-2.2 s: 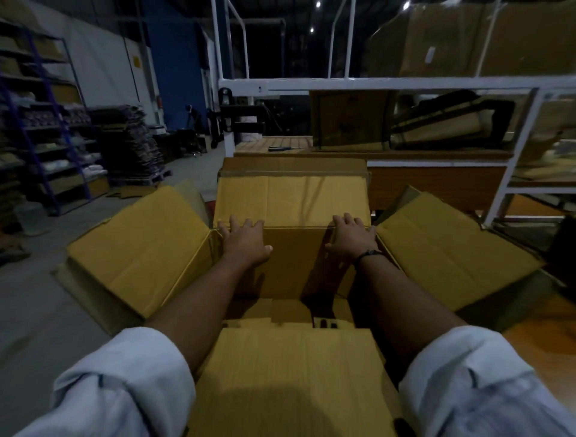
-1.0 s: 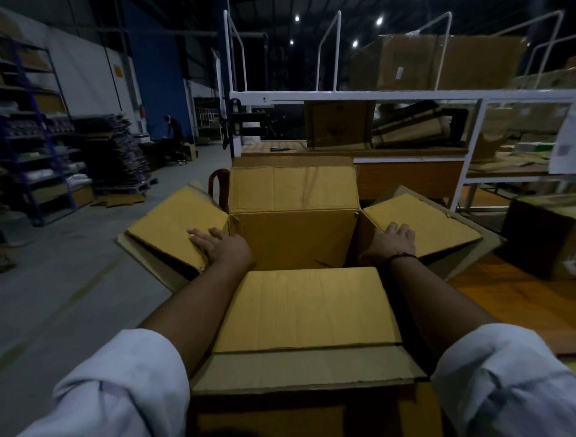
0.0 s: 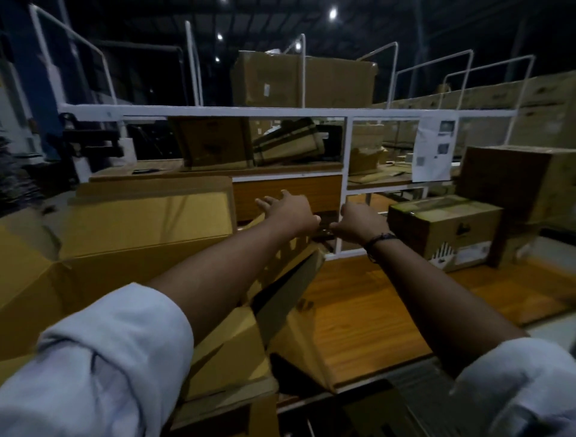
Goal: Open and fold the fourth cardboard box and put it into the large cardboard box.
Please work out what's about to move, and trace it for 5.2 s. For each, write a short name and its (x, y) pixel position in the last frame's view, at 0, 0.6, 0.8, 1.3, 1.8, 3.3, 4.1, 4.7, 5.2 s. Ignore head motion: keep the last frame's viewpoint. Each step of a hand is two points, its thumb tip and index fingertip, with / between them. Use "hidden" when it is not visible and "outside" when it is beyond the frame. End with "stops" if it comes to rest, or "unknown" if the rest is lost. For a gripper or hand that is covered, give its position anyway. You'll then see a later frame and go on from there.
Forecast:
small cardboard box with yellow tape and hazard label: (445, 232) (445, 232) (445, 232) (445, 232) (441, 227) (423, 225) (419, 240) (361, 262) (364, 258)
left hand: (317, 217)/(301, 210) (407, 245)/(392, 236) (411, 249)/(396, 242) (416, 233)/(400, 216) (439, 226)/(429, 212) (410, 238)/(402, 224) (400, 235)/(395, 227) (353, 273)/(327, 265) (359, 279)/(333, 263)
right hand: (332, 224)/(342, 225) (424, 254)/(432, 249) (433, 260)/(441, 252) (431, 236)/(436, 226) (442, 229)/(443, 214) (426, 227)/(421, 214) (459, 209)/(461, 209) (423, 272)/(428, 252) (424, 270)/(440, 239)

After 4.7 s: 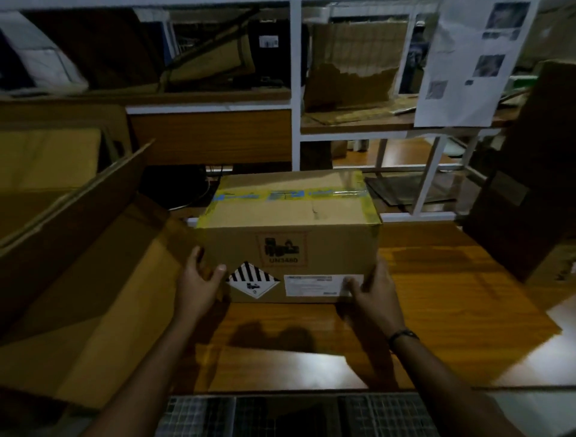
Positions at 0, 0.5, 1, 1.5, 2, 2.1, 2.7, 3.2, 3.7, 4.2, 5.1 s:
small cardboard box with yellow tape and hazard label: (290, 240) (293, 236) (296, 247) (296, 248) (303, 263) (304, 274) (307, 268) (308, 260) (305, 260) (308, 250) (312, 242)
left hand: (223, 264)/(197, 246) (235, 272)/(206, 245) (221, 239)/(204, 212) (238, 276)/(220, 264) (242, 224)/(218, 212) (250, 226)/(227, 216) (304, 232)/(293, 218) (303, 221)/(293, 212) (304, 215)/(293, 207) (319, 193)/(297, 180) (313, 265)/(304, 226)
right hand: (346, 278)/(370, 248) (344, 276)/(386, 234) (356, 273)/(369, 231) (347, 279)/(397, 246) (355, 215)/(372, 209) (351, 217)/(370, 215) (315, 246)/(318, 228) (375, 222)/(398, 214) (376, 218)/(396, 210) (373, 163)/(381, 174) (298, 248)/(307, 239)

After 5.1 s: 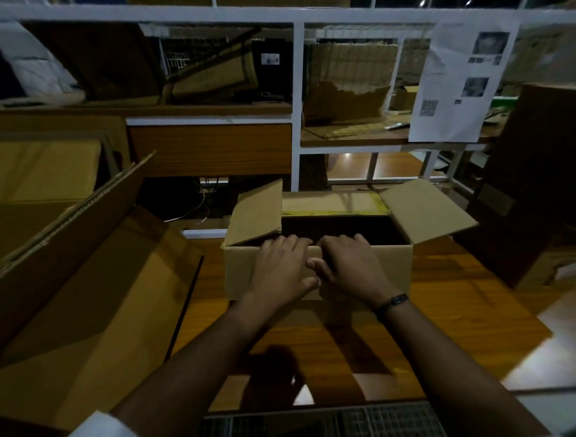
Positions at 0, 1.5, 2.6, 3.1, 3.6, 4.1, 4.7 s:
small cardboard box with yellow tape and hazard label: (320, 252) (320, 249) (322, 255) (314, 238) (307, 240) (311, 236) (312, 242)
left hand: (324, 275)/(312, 236) (304, 241)/(293, 251) (285, 215)/(278, 195) (272, 225)/(246, 221) (269, 218)/(247, 230) (256, 211)/(253, 228) (273, 246)/(250, 244)
right hand: (308, 259)/(316, 250) (305, 253)/(318, 255) (308, 255)/(323, 271) (308, 225)/(319, 241) (361, 217)/(382, 221) (361, 227)/(365, 236) (312, 269)/(336, 235)

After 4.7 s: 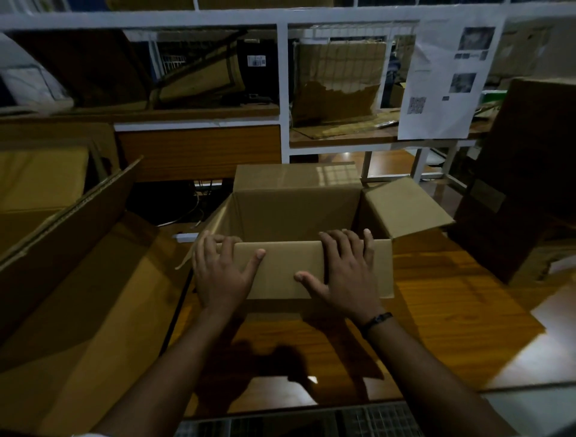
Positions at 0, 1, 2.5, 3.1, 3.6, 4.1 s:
small cardboard box with yellow tape and hazard label: (299, 243) (297, 246) (302, 234) (285, 76) (32, 3) outside
left hand: (259, 249)/(237, 247) (252, 270)/(230, 247) (261, 276)/(235, 201) (221, 138)/outside outside outside
right hand: (298, 271)/(323, 236) (321, 234)/(330, 206) (343, 256)/(359, 208) (344, 126)/(371, 49) (150, 81)/outside outside

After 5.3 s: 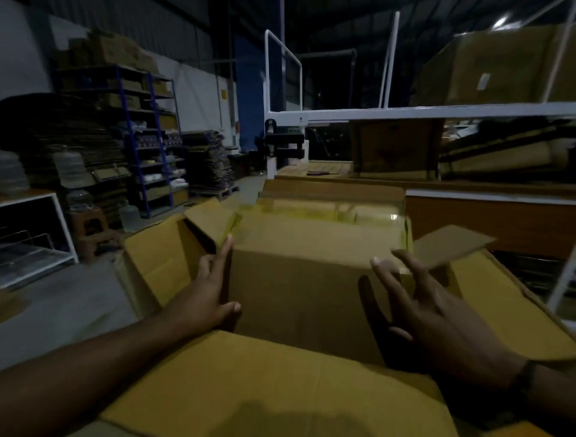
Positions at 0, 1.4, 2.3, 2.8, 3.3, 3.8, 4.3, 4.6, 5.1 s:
small cardboard box with yellow tape and hazard label: (315, 284) (325, 277) (325, 281) (327, 281) (326, 284) (328, 281) (329, 279) (329, 286) (327, 290)
left hand: (241, 305)/(231, 235) (256, 330)/(253, 297) (266, 299)/(230, 320) (259, 291)/(248, 285) (263, 291)/(224, 258) (263, 289)/(230, 279) (287, 303)/(286, 294) (290, 304)/(284, 291) (291, 303)/(287, 300)

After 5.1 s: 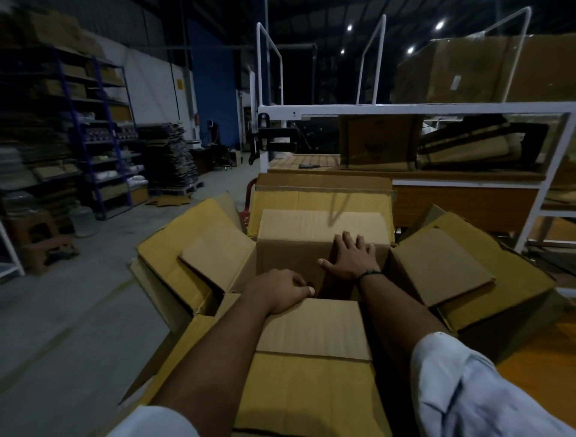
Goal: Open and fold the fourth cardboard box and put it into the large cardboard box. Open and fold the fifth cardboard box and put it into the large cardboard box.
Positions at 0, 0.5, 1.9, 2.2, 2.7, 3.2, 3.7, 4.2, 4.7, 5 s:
small cardboard box with yellow tape and hazard label: (318, 278) (315, 276) (318, 270) (316, 266) (311, 262) (292, 251) (292, 251) hidden hidden hidden
left hand: (315, 288)/(305, 287) (311, 286)/(302, 290) (299, 267)/(295, 275) (301, 263)/(299, 271) (308, 275)/(297, 283) (477, 236)/(454, 233) outside outside outside outside
right hand: (319, 260)/(337, 233) (319, 261)/(337, 241) (312, 284)/(329, 318) (311, 284)/(325, 314) (320, 304)/(331, 305) (476, 260)/(471, 238) outside outside outside outside

